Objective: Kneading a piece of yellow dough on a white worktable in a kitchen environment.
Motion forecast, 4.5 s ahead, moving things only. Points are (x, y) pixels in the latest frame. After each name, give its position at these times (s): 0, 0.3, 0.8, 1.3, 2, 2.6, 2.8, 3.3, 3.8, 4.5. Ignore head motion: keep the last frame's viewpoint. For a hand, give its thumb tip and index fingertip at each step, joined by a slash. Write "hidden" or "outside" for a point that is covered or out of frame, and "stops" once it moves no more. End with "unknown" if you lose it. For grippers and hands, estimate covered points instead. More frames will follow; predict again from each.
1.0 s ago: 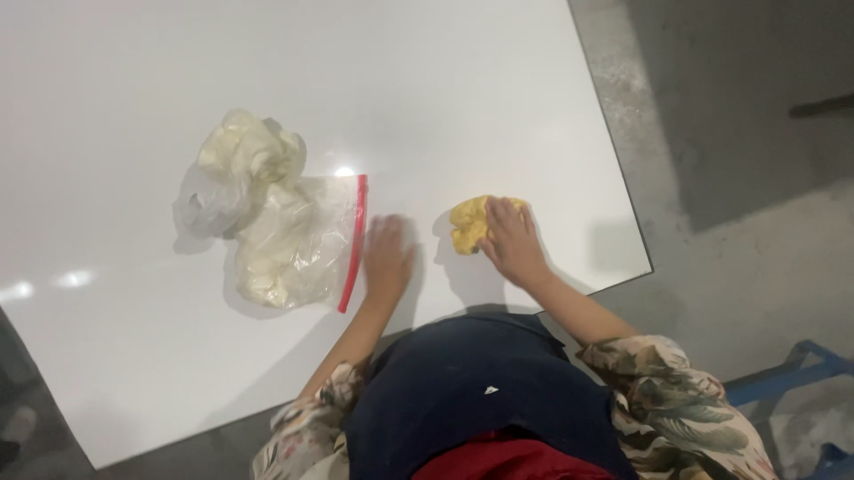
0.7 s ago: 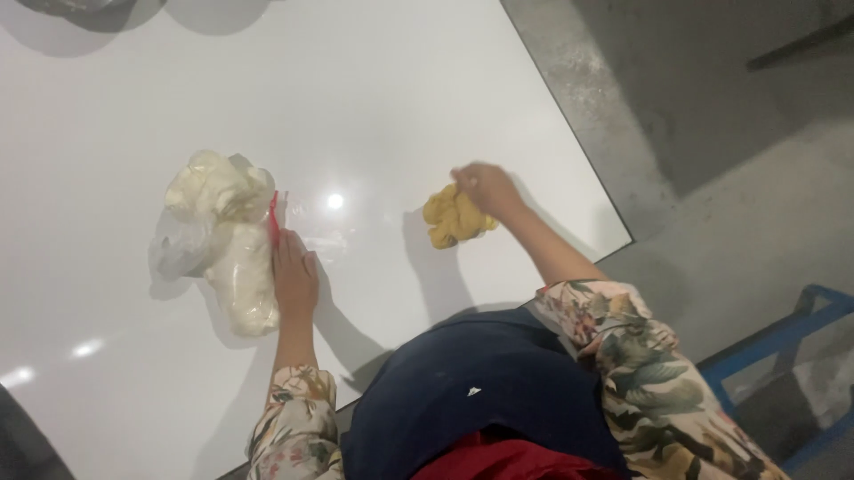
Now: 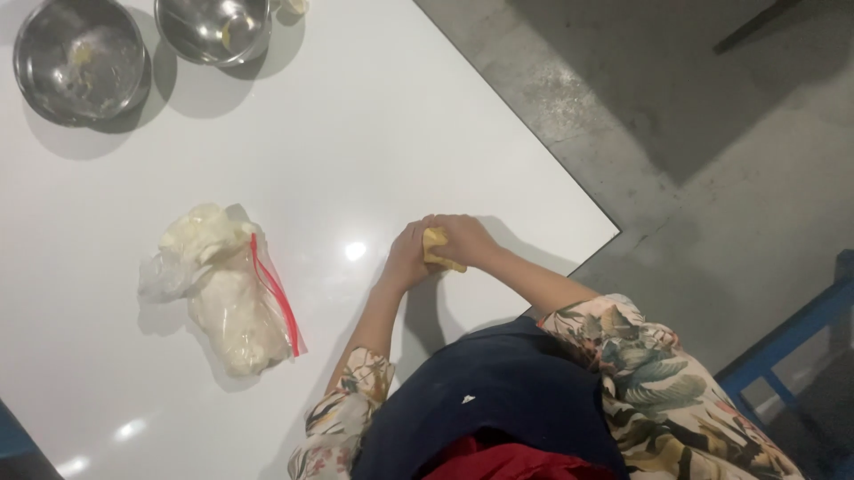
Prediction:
yellow dough: (439, 248) (435, 239) (429, 227) (397, 180) (397, 190) (421, 234) (428, 235) (438, 242) (425, 226) (378, 232)
left hand: (442, 266)/(425, 216) (438, 244)/(418, 231) (437, 268)/(427, 245) (425, 238)/(416, 221) (420, 254)/(405, 238) (382, 239)/(384, 237) (418, 219)/(411, 205) (434, 270)/(409, 238) (425, 248)/(407, 217) (411, 269)/(392, 246)
right hand: (438, 246)/(434, 220) (410, 203)/(411, 193) (389, 235)/(385, 221) (367, 126)/(357, 108) (357, 108)/(375, 76) (430, 262)/(422, 242) (457, 221)/(450, 223) (405, 195)/(407, 190) (447, 241)/(428, 213) (367, 225)/(383, 206)

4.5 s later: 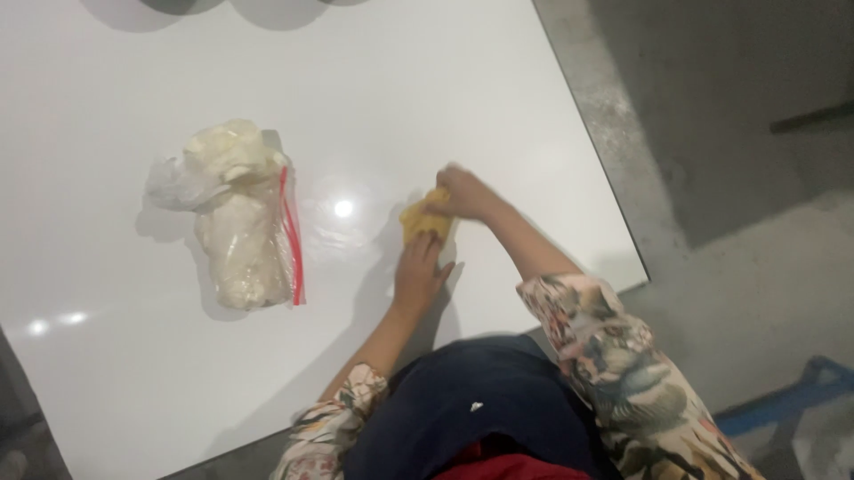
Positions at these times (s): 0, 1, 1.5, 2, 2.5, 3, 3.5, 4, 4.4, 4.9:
yellow dough: (428, 219) (408, 169) (404, 199) (411, 196) (433, 212) (462, 249) (454, 258) (441, 201) (431, 180) (444, 211)
left hand: (449, 266)/(439, 238) (432, 227)/(429, 204) (435, 246)/(428, 219) (410, 219)/(404, 201) (436, 196)/(428, 191) (451, 266)/(444, 240) (458, 291)/(449, 265) (450, 259)/(432, 230) stops
right hand: (422, 208)/(441, 193) (400, 81)/(398, 68) (401, 121)/(398, 120) (482, 104)/(468, 102) (453, 198)/(454, 199) (453, 194)/(454, 208) (436, 261)/(444, 264) (415, 139)/(419, 141) (405, 76)/(408, 70) (410, 160)/(428, 127)

